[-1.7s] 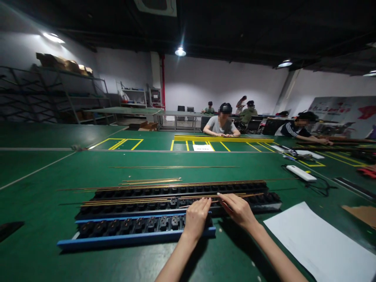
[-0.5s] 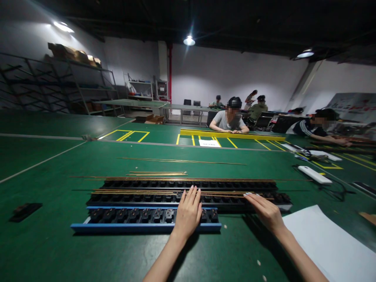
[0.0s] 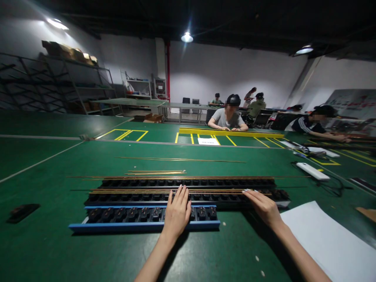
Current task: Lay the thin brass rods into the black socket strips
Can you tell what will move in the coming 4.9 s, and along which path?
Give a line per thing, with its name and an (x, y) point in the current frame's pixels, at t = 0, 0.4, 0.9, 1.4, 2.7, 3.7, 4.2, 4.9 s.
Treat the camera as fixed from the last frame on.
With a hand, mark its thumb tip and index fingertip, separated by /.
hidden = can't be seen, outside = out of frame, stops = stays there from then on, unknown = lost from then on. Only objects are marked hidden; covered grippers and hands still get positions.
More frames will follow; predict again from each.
left hand: (189, 202)/(191, 189) (188, 201)/(189, 189) (189, 202)/(188, 190) (190, 202)/(190, 188) (203, 205)/(203, 190) stops
right hand: (254, 200)/(244, 194) (252, 199)/(241, 193) (250, 198)/(241, 193) (250, 199)/(240, 193) (248, 197)/(239, 192) (248, 197)/(238, 191) (248, 197)/(240, 191) (261, 199)/(256, 190)

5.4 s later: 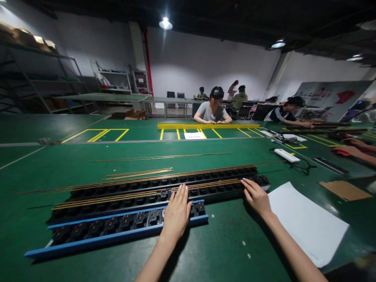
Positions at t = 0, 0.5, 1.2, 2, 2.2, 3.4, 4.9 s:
left hand: (190, 202)/(189, 187) (190, 202)/(189, 188) (190, 202)/(189, 187) (193, 202)/(190, 186) (194, 202)/(189, 186) (199, 196)/(192, 181) (198, 192)/(191, 179)
right hand: (246, 189)/(241, 181) (246, 189)/(241, 181) (224, 187)/(223, 174) (217, 189)/(214, 177) (218, 190)/(214, 177) (217, 189)/(214, 176) (214, 188)/(207, 177)

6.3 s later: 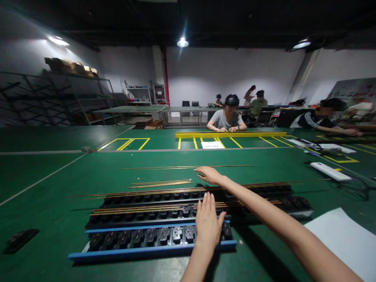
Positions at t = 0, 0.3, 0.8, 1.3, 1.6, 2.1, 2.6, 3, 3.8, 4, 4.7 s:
short thin brass rod: (162, 182) (162, 182) (162, 182) (156, 182) (157, 182) (159, 178) (172, 174) (177, 175) (172, 202) (169, 208) (161, 224)
left hand: (223, 211)/(214, 195) (222, 211)/(213, 194) (222, 217)/(212, 197) (181, 231)/(181, 211) (176, 231)/(177, 212) (180, 234)/(180, 215) (174, 233)/(174, 213) (164, 195)/(165, 180) (158, 207)/(170, 197) (152, 215)/(167, 204) (140, 230)/(150, 216)
right hand: (199, 176)/(193, 171) (189, 178)/(184, 175) (181, 180)/(180, 177) (176, 182)/(177, 179) (177, 183)/(177, 179) (181, 181)/(182, 178) (194, 177)/(191, 175) (206, 181)/(199, 179) (210, 206)/(198, 200) (206, 216)/(193, 207) (197, 228)/(183, 222)

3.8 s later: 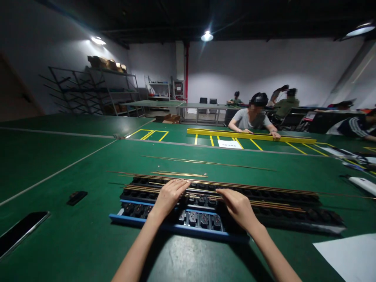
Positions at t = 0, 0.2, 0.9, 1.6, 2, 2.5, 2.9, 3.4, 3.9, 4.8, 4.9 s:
short thin brass rod: (192, 189) (188, 193) (180, 206) (170, 208) stops
left hand: (180, 190)/(191, 184) (175, 195)/(188, 189) (165, 206)/(174, 196) (155, 208)/(159, 198) (152, 211)/(160, 199) (150, 215)/(160, 200) (150, 216)/(160, 200) (151, 214)/(161, 200) (146, 215)/(154, 196) (136, 221)/(148, 205) (136, 222)/(149, 205)
right hand: (227, 198)/(216, 191) (223, 205)/(212, 195) (214, 215)/(202, 206) (205, 222)/(194, 214) stops

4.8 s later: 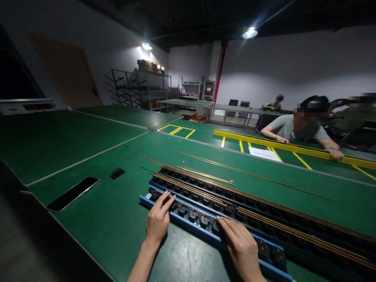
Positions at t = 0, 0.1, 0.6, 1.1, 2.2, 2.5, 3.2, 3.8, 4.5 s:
left hand: (163, 208)/(175, 197) (162, 209)/(176, 197) (166, 211)/(177, 195) (166, 218)/(185, 200) (172, 219)/(190, 203) (172, 218)/(191, 203) (181, 224)/(198, 206) (188, 224)/(200, 205) (199, 232)/(215, 212)

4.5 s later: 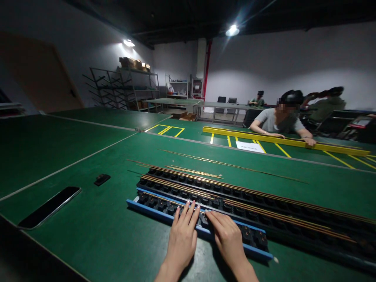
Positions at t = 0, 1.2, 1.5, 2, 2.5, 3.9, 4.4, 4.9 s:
left hand: (187, 228)/(201, 207) (186, 229)/(201, 207) (186, 229)/(201, 207) (189, 226)/(200, 208) (189, 227)/(199, 207) (174, 214)/(176, 195) stops
right hand: (220, 227)/(206, 213) (229, 229)/(218, 216) (228, 228)/(218, 215) (189, 227)/(198, 203) (188, 227)/(198, 205) (188, 226)/(194, 206) (186, 225)/(194, 204) (185, 224)/(194, 204)

